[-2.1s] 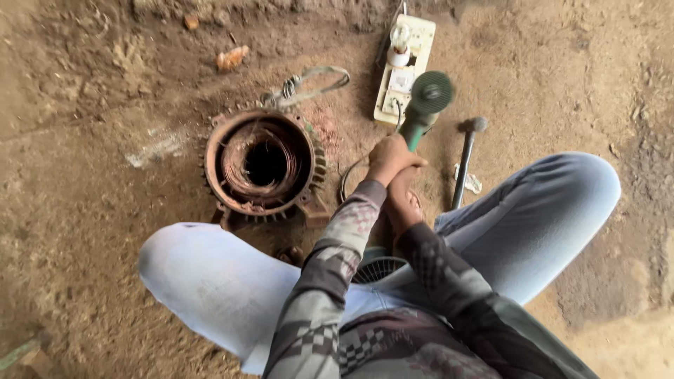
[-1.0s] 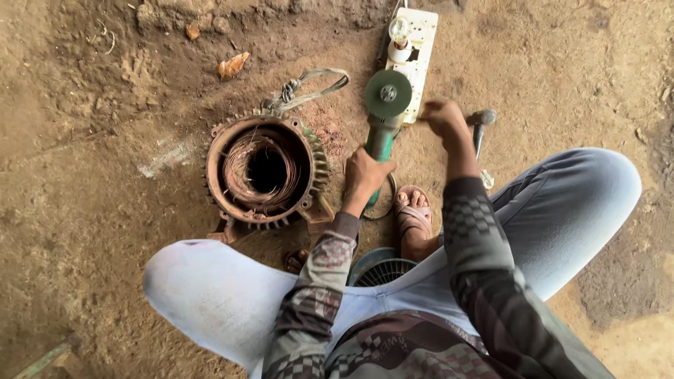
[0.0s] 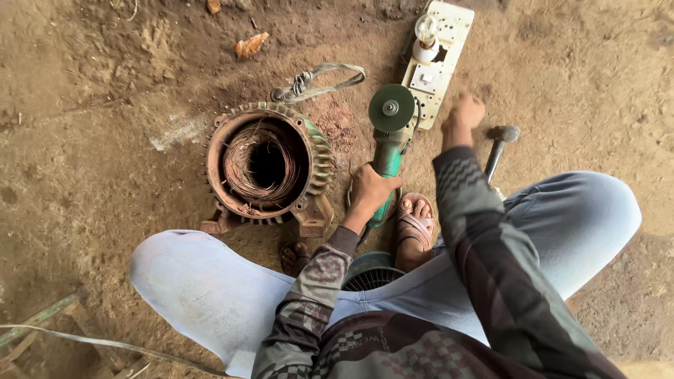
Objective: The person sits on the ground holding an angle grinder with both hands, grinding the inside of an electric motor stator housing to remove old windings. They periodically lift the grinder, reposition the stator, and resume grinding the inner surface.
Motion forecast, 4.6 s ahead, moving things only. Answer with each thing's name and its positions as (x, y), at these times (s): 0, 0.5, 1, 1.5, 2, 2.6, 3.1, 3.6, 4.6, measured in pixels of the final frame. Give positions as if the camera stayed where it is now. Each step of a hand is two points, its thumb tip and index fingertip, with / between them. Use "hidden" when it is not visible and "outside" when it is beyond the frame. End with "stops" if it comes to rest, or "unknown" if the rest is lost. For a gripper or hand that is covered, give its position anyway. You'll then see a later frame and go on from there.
green angle grinder: (389, 147) (381, 139) (383, 144) (393, 132) (382, 129) (297, 159) stops
left hand: (399, 180)/(385, 179) (394, 174)/(389, 161) (389, 182)/(377, 154) (402, 176)/(395, 143) (396, 175)/(392, 120) (323, 176)/(318, 153) (305, 160)/(312, 149) (296, 154)/(303, 148) (300, 152)/(304, 150)
right hand: (459, 81)/(467, 91) (420, 132)/(380, 130) (411, 142)/(374, 136) (424, 131)/(391, 121) (375, 204)/(371, 173) (320, 219)/(320, 189) (327, 199)/(341, 188) (322, 193)/(337, 181) (324, 191)/(343, 175)

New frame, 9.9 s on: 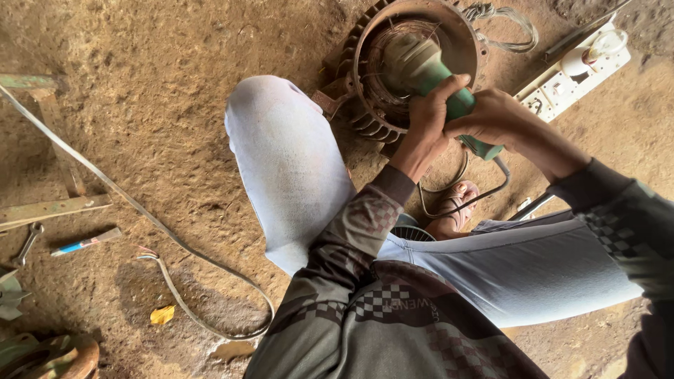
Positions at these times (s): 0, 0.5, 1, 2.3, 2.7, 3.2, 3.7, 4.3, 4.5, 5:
right hand: (450, 134)/(465, 130) (450, 133)/(462, 130) (448, 133)/(466, 126) (445, 132)/(454, 129) (445, 131)/(456, 128) (444, 131)/(454, 128) (443, 132)/(456, 127) (442, 129)/(448, 128) (441, 128)/(451, 128) (440, 129)/(458, 134)

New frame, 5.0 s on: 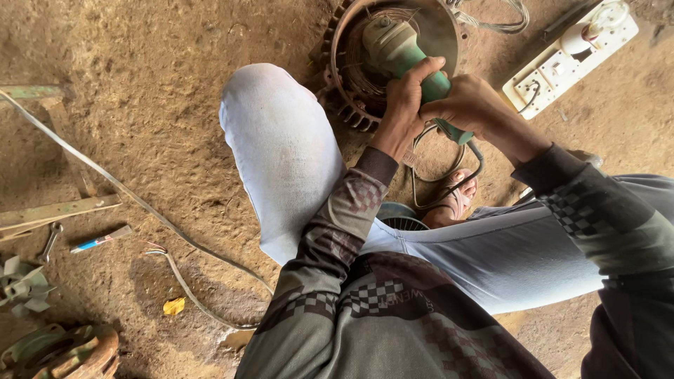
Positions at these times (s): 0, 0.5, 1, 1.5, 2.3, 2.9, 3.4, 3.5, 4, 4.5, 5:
right hand: (425, 117)/(444, 120) (422, 118)/(434, 121) stops

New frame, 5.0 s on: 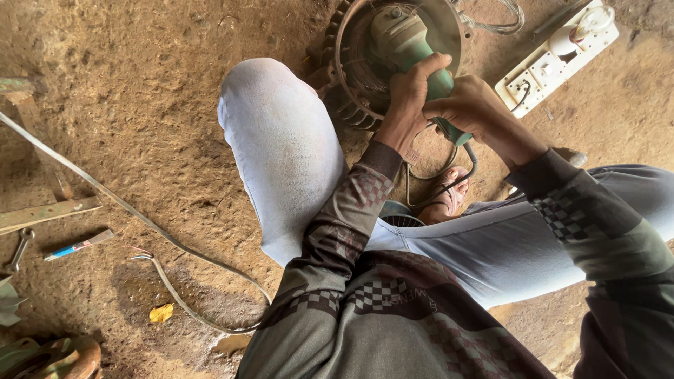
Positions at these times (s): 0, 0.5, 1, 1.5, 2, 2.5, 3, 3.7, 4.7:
green angle grinder: (420, 59) (421, 58) (421, 60) (421, 61) (420, 59) (417, 59) (420, 55) (407, 63) (401, 67)
left hand: (443, 58)/(442, 62) (443, 58)/(442, 61) (444, 58)/(442, 63) (445, 59)/(443, 63) (444, 58)/(442, 62) (443, 60)/(440, 65) (444, 62)/(440, 66) (432, 65)/(431, 72) (415, 75)/(410, 76)
right hand: (426, 114)/(438, 118) (425, 115)/(437, 117) (426, 114)/(438, 119) (424, 115)/(436, 118) (421, 114)/(429, 114) (420, 114)/(436, 117) (416, 113)/(430, 118) (402, 112)/(416, 113) (403, 122)/(413, 116)

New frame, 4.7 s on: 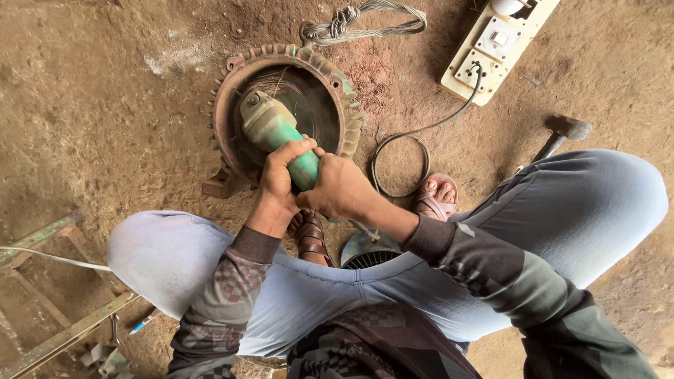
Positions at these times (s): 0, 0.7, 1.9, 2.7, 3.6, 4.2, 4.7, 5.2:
green angle grinder: (286, 142) (289, 137) (288, 135) (289, 133) (289, 136) (289, 138) (290, 131) (291, 128)
left hand: (304, 144)/(306, 141) (306, 139)/(308, 138) (306, 136)/(309, 136) (306, 135)/(310, 136) (304, 136)/(308, 137) (305, 137)/(310, 139) (310, 132)/(315, 135) (315, 130)/(319, 128)

